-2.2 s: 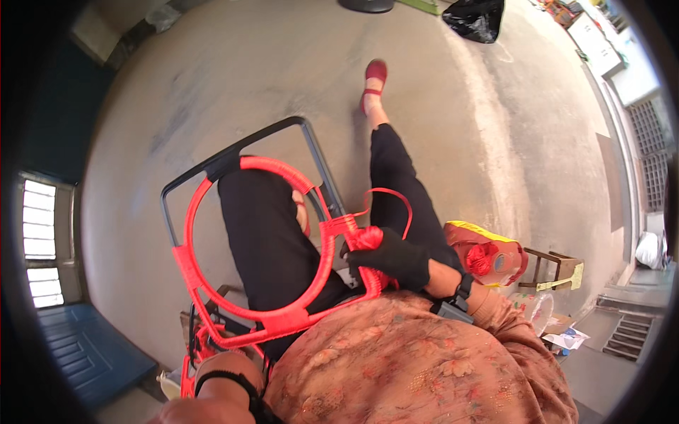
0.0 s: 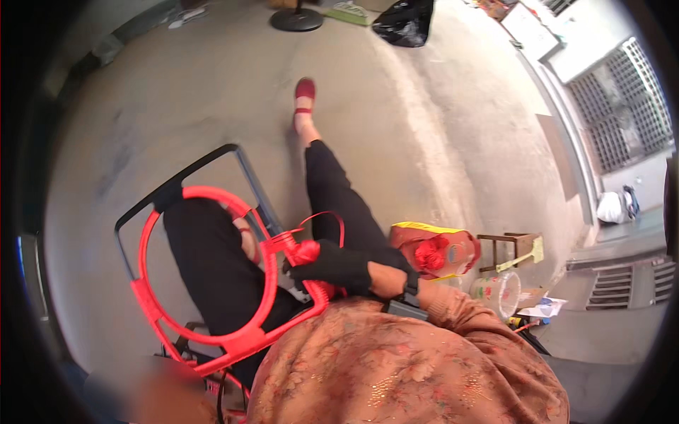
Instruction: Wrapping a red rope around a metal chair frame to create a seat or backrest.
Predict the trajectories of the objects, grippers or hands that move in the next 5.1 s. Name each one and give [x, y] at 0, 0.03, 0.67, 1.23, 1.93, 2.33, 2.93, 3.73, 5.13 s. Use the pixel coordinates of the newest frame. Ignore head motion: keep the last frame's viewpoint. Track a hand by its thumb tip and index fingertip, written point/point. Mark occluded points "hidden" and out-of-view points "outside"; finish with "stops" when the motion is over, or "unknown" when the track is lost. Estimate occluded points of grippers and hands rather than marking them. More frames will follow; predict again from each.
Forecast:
bundle of red rope: [308, 255] [307, 255] [312, 258] [303, 255] [282, 215] [430, 170] [335, 227] [316, 223] [264, 204]
left hand: [191, 300]/[183, 261] [188, 298]/[180, 261] [252, 239]/[257, 235] [259, 240]/[270, 234] [241, 250]/[235, 244] [258, 240]/[271, 243] [254, 233]/[264, 231] [266, 236]/[272, 243] [253, 243]/[257, 231]
right hand: [291, 276]/[286, 269] [291, 276]/[286, 268] [299, 279]/[295, 272] [299, 264]/[284, 239] [288, 217]/[289, 193] [444, 160]/[436, 157] [320, 216]/[316, 214] [291, 225]/[297, 227] [293, 220]/[279, 205]

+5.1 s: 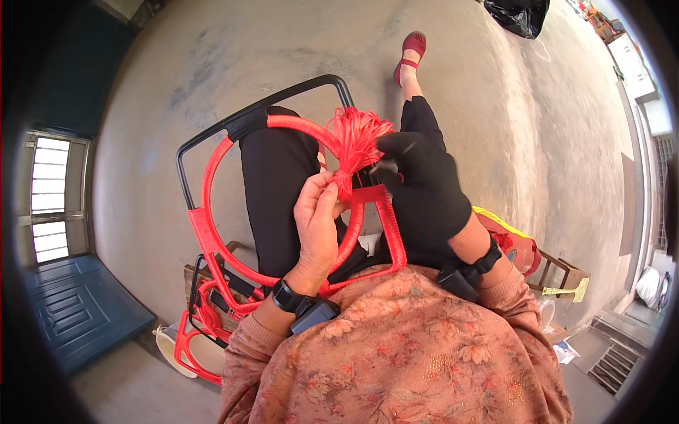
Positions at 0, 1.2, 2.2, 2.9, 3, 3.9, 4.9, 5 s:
bundle of red rope: [354, 148] [533, 146] [539, 173] [387, 206] [317, 191] [524, 171] [427, 185] [433, 181]
left hand: [332, 186]/[339, 174] [350, 184]/[355, 171] [339, 189]/[339, 197] [336, 190]/[339, 182] [318, 187]/[316, 177] [333, 185]/[341, 188] [325, 181]/[338, 185] [328, 182]/[339, 187]
right hand: [386, 175]/[376, 154] [556, 143]/[541, 136] [557, 157]/[539, 149] [370, 182]/[369, 146] [372, 169]/[376, 129] [522, 155]/[520, 147] [430, 154]/[415, 153] [445, 145]/[426, 144]

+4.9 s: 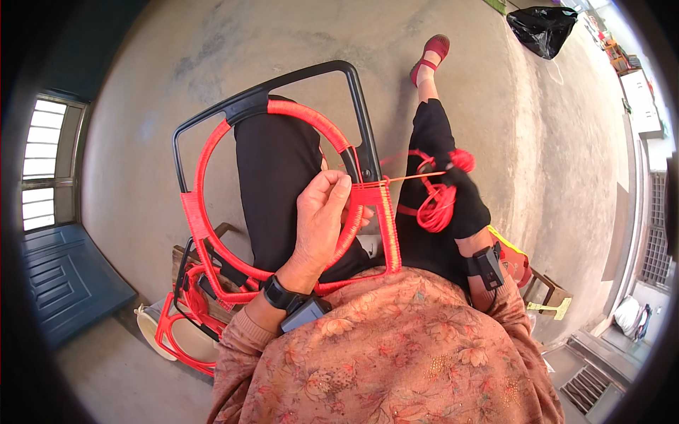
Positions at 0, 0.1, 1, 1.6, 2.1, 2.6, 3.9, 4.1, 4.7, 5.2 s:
bundle of red rope: [442, 194] [449, 191] [343, 154] [330, 165] [334, 165] [533, 156] [372, 175] [336, 181] [444, 184] [410, 206]
left hand: [344, 177]/[355, 183] [347, 178]/[356, 185] [347, 181]/[348, 165] [344, 183]/[355, 177] [344, 178]/[364, 176] [353, 178]/[366, 168] [354, 182]/[364, 182] [337, 177]/[338, 166] [350, 182]/[345, 173] [353, 176]/[357, 181]
right hand: [450, 163]/[435, 160] [466, 157]/[448, 153] [403, 175]/[396, 153] [421, 142]/[418, 125] [389, 181]/[381, 174] [558, 166]/[544, 151] [380, 217]/[372, 177] [397, 166]/[401, 129] [452, 177]/[452, 168] [402, 186]/[396, 184]

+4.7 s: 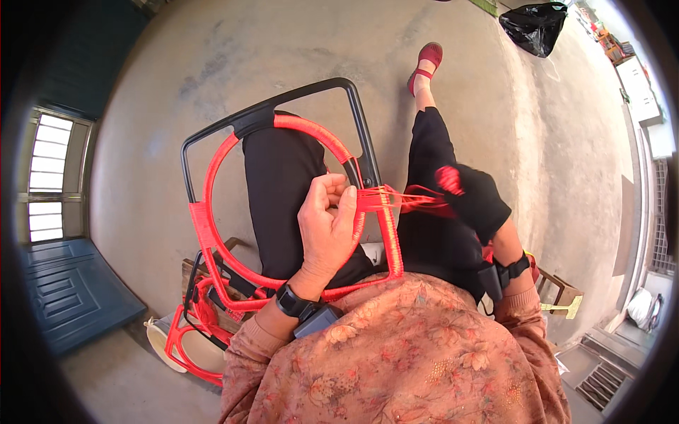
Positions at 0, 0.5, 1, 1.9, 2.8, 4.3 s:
bundle of red rope: [443, 189] [410, 212] [424, 197] [391, 166] [401, 146] [470, 193]
left hand: [350, 190]/[345, 182] [353, 185]/[358, 189] [355, 189]/[359, 196] [338, 182]/[344, 163] [343, 180]/[359, 173] [355, 185]/[359, 195]
right hand: [451, 181]/[450, 172] [401, 193]/[396, 191] [436, 165]/[430, 167] [412, 157]/[413, 139] [431, 145]/[416, 137] [466, 179]/[457, 167]

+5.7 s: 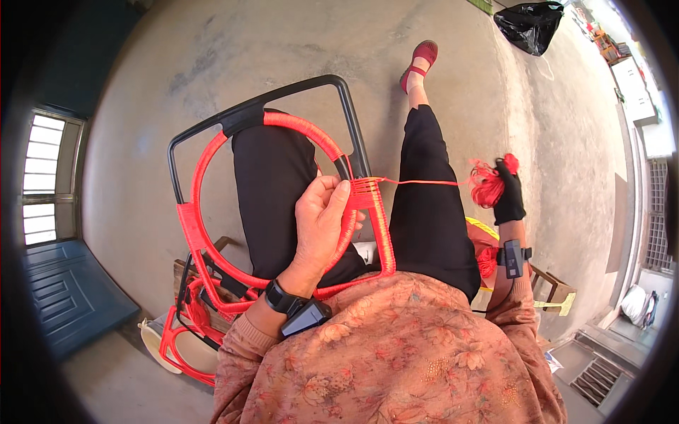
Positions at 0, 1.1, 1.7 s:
bundle of red rope: [491, 182] [428, 186] [325, 157]
left hand: [345, 183]/[350, 187] [343, 182]/[350, 190] [331, 183]/[334, 169]
right hand: [495, 162]/[493, 157] [427, 154]/[422, 154] [397, 158]/[382, 157]

